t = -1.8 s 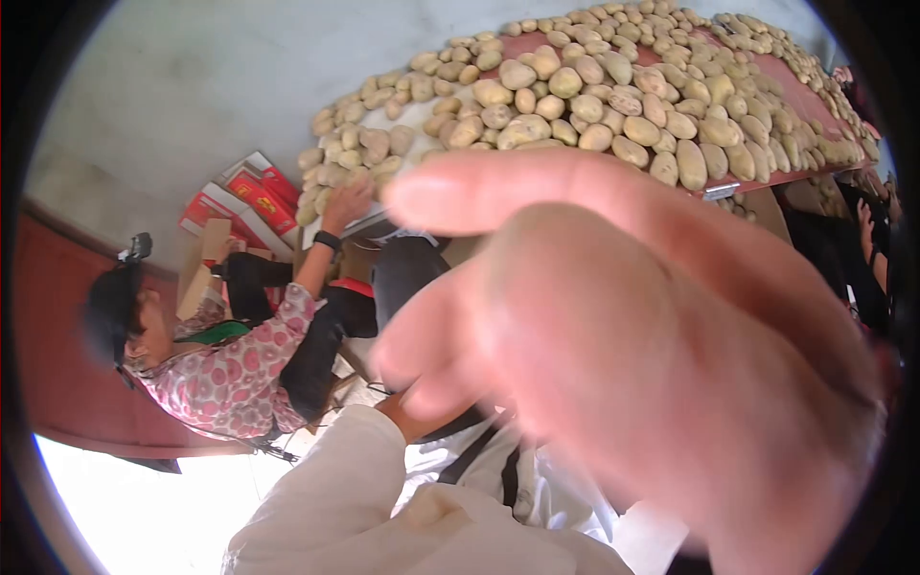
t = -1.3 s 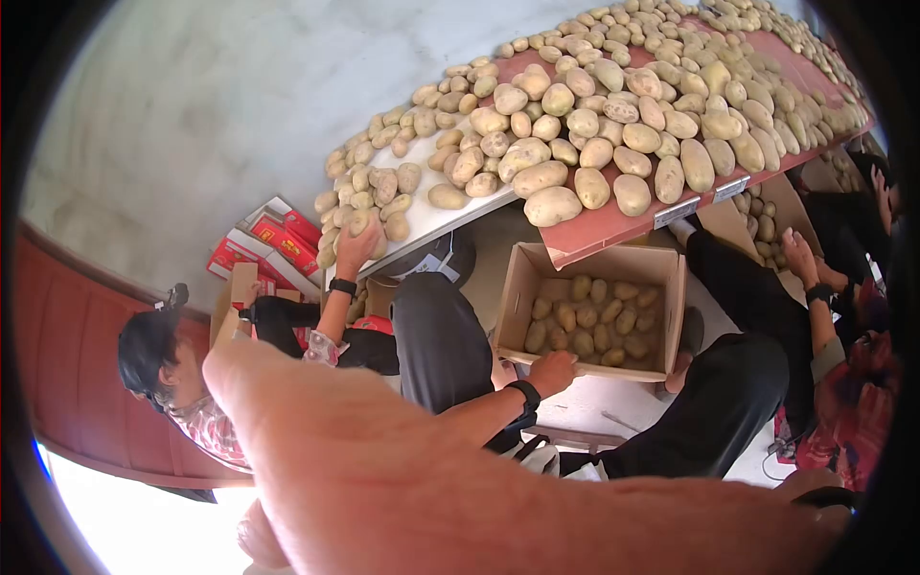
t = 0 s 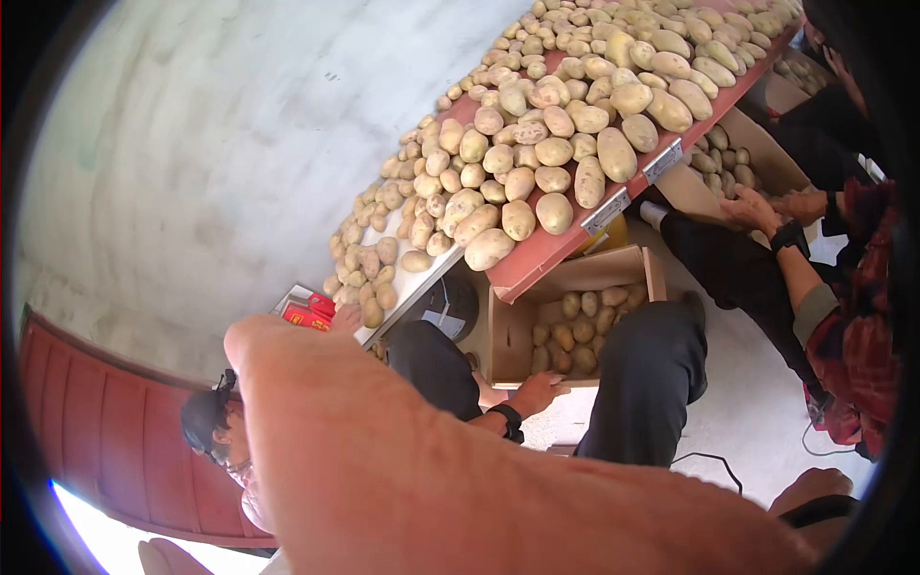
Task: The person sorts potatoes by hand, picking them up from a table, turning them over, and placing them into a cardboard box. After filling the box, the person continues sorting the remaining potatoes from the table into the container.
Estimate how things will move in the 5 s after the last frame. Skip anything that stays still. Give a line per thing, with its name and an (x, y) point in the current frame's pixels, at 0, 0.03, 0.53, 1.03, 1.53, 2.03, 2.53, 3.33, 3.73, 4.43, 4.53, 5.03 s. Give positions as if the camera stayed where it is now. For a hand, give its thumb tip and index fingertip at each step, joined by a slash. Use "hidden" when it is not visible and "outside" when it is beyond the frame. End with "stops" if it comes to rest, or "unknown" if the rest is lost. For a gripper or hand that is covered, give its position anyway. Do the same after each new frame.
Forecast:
yellowish oval potato: (519, 220) (519, 220) (519, 220) (519, 220) (519, 220) (519, 220) (519, 220) (520, 218) (513, 203) (501, 175) (491, 181) (490, 194)
plump beige potato: (555, 213) (555, 213) (555, 213) (555, 213) (555, 213) (555, 213) (555, 213) (555, 213) (549, 207) (545, 177) (531, 178) (561, 226)
left hand: (566, 389)/(560, 384) (566, 388)/(560, 382) (569, 389)/(564, 381) (572, 389)/(568, 383) (575, 386)/(569, 378) (569, 380)/(570, 381) (561, 375)/(557, 375) (520, 240)/(509, 210) (525, 231)/(519, 205) (480, 175)/(492, 164) (467, 175)/(482, 162) (465, 190)/(481, 183)
right hand: (449, 476)/(453, 441) (448, 476)/(453, 440) (416, 446)/(430, 413) (352, 337)/(383, 329) (386, 288)/(410, 283) (660, 270)/(667, 243) (715, 252)/(726, 232) (547, 185)/(553, 174) (549, 235)/(555, 201) (526, 194)/(549, 163) (514, 186)/(526, 164) (525, 241)/(534, 220)

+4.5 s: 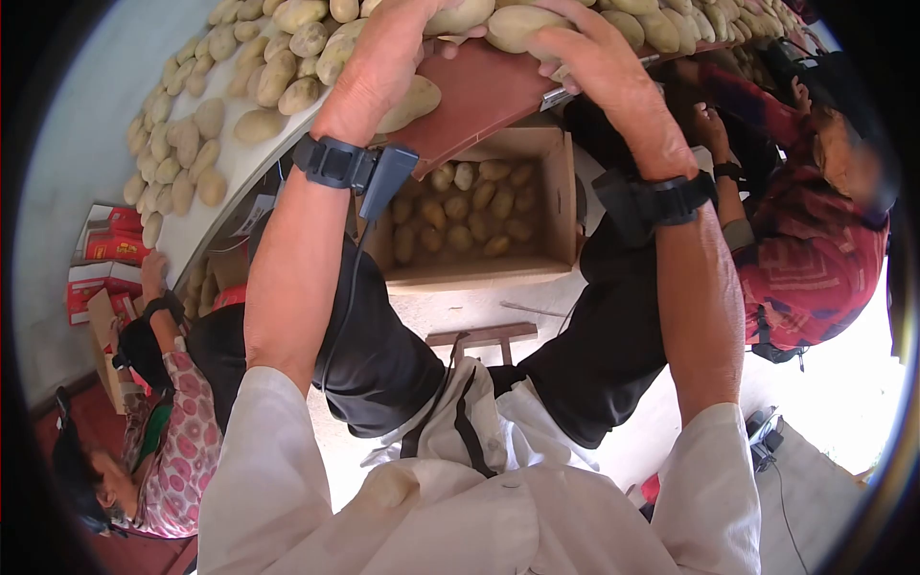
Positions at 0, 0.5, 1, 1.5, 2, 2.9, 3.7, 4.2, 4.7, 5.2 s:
yellowish oval potato: (457, 11) (465, 29) (446, 40) (315, 104) (395, 201) hidden hidden hidden hidden hidden
plump beige potato: (526, 29) (549, 101) (523, 202) (518, 241) (518, 241) (518, 241) (518, 241) hidden hidden hidden
oblong beige potato: (561, 53) (561, 53) (561, 53) (561, 53) (561, 53) (566, 55) (546, 108) (480, 203) hidden hidden
left hand: outside (475, 8)/(481, 8) outside/(458, 10) (277, 69)/(320, 69) (395, 206)/(398, 198) (449, 266)/(443, 258) (425, 167)/(441, 168) (390, 87)/(411, 90) (451, 31)/(463, 19) (461, 42)/(474, 28)
right hand: (536, 33)/(533, 9) (549, 116)/(534, 84) (531, 217)/(515, 189) (560, 163)/(549, 139) (545, 159)/(537, 131) (574, 79)/(591, 57) (551, 98)/(556, 99) (527, 160)/(518, 136) outside (593, 104)/(555, 93)

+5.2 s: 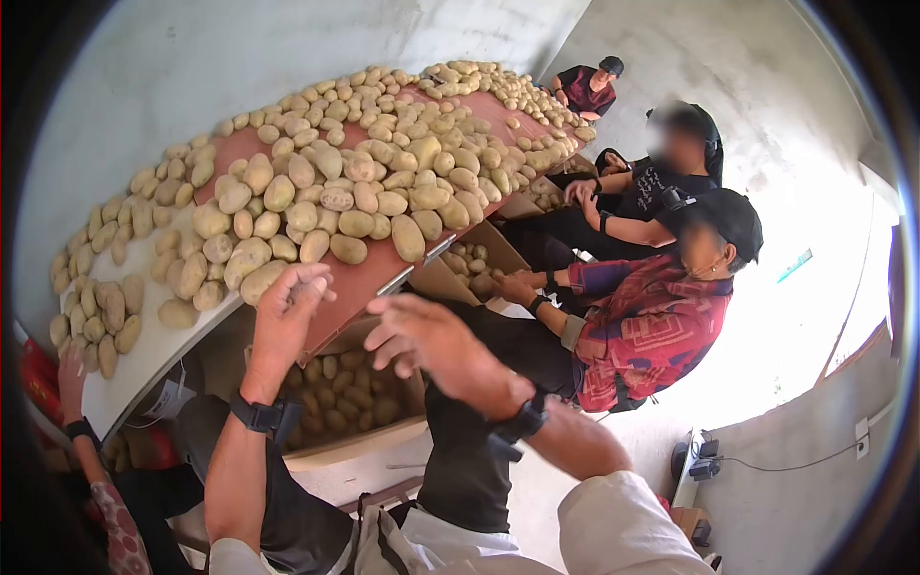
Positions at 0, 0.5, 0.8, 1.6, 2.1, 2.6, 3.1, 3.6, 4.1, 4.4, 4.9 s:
large pale oval potato: (283, 314) (283, 314) (283, 314) (285, 311) (293, 327) (297, 358) (354, 416) stops
long tan potato: (264, 280) (264, 280) (264, 280) (264, 280) (264, 280) (264, 280) (268, 281) (270, 293) (272, 299) (281, 320) (301, 406)
left hand: (319, 284)/(326, 271) (351, 306)/(348, 270) (332, 300)/(336, 267) (255, 322)/(249, 317) (280, 337)/(275, 329) (275, 337)/(276, 336) (281, 300)/(273, 276) (281, 305)/(283, 274) (289, 317)/(285, 293) (300, 339)/(294, 305) (311, 424)/(313, 395)
right hand: (391, 316)/(373, 311) (297, 369)/(287, 337) (286, 354)/(278, 333) (308, 308)/(311, 285) (303, 350)/(301, 311) (320, 378)/(319, 341) (345, 366)/(343, 344) (361, 331)/(359, 322) (358, 326)/(358, 319) (352, 327)/(353, 322) (354, 325)/(353, 314)

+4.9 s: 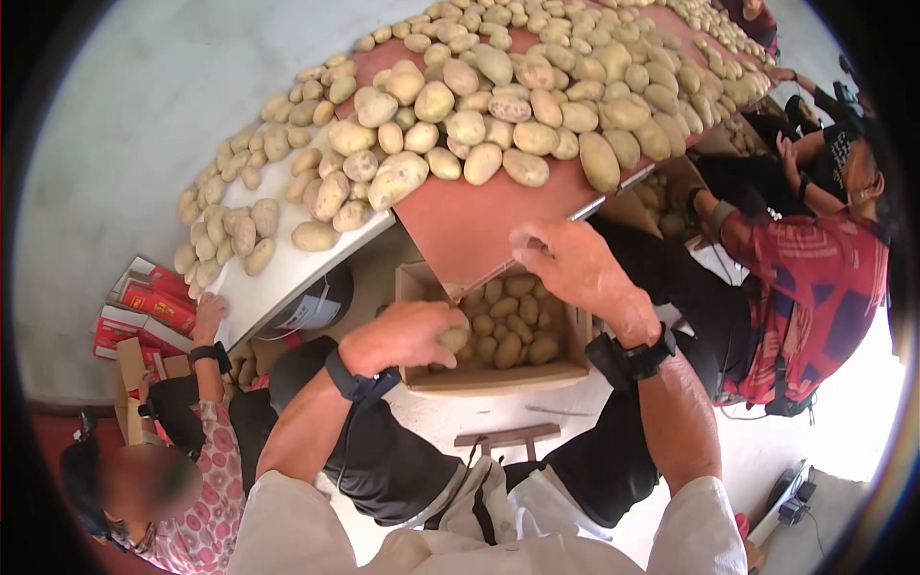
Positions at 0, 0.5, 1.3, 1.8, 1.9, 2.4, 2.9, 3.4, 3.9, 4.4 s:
long tan potato: (446, 338) (462, 303) hidden hidden hidden hidden hidden hidden hidden hidden
left hand: (451, 363)/(461, 328) (471, 310)/(468, 296) (494, 238)/(496, 213) (504, 223)/(472, 170) (516, 226)/(485, 173) (483, 206)/(489, 186) (485, 229)/(498, 209) (483, 221)/(496, 198) (483, 224)/(497, 207) (488, 222)/(512, 209)
right hand: (523, 253)/(524, 239) (496, 256)/(501, 241) (546, 137)/(490, 148) (601, 128)/(495, 117) (598, 133)/(490, 118) (517, 154)/(444, 148) (509, 167)/(448, 156) (483, 173)/(439, 162) (488, 173)/(451, 163) (476, 191)/(441, 165)

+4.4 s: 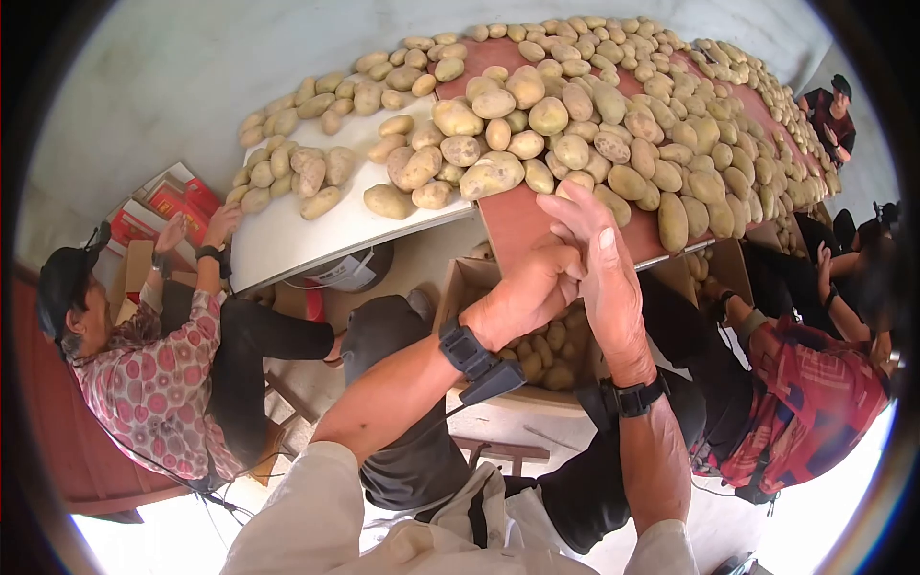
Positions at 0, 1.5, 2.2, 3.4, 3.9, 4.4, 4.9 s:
pale rounded potato: (571, 151) (571, 151) (568, 153) (588, 161) (530, 344) (551, 369) hidden
left hand: (589, 249)/(609, 244) (602, 258)/(616, 259) (519, 152)/(539, 161) (484, 151)/(502, 151) (477, 134)/(493, 137) (479, 148)/(494, 147) (458, 129)/(475, 130)
right hand: (614, 225)/(571, 184) (710, 193)/(640, 153) (558, 158)/(576, 128) (604, 165)/(591, 150) (524, 359)/(518, 337) (567, 380)/(550, 369) (577, 331)/(570, 319)

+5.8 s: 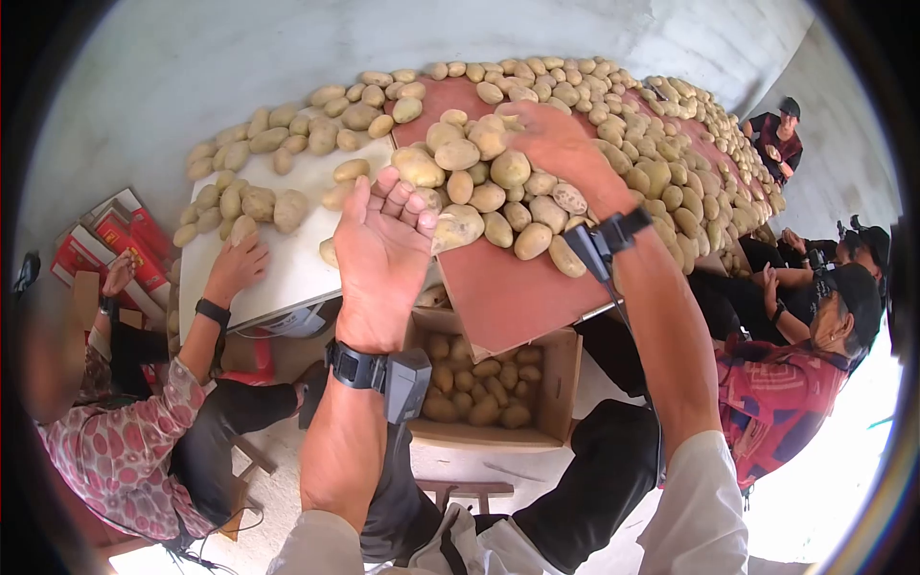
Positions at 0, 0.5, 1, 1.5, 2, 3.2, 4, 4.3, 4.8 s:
smooth light tan potato: (456, 154) (449, 153) (448, 153) (447, 169) (456, 174) (449, 348) hidden hidden hidden
small tan oval potato: hidden hidden hidden hidden hidden (575, 331) (548, 384) hidden hidden
left hand: (363, 181)/(391, 175) (358, 181)/(383, 178) (355, 178)/(380, 174) (354, 172)/(381, 169) (364, 166)/(388, 164) (469, 347)/(463, 340) (463, 330)/(456, 319) (491, 329)/(481, 317) (522, 323)/(508, 312)
right hand: (509, 137)/(505, 113) (452, 165)/(450, 129) (463, 157)/(457, 139) (460, 179)/(460, 154) (464, 185)/(464, 159) (561, 339)/(567, 318) (547, 398)/(547, 371) (574, 345)/(571, 337) (538, 189)/(547, 182)

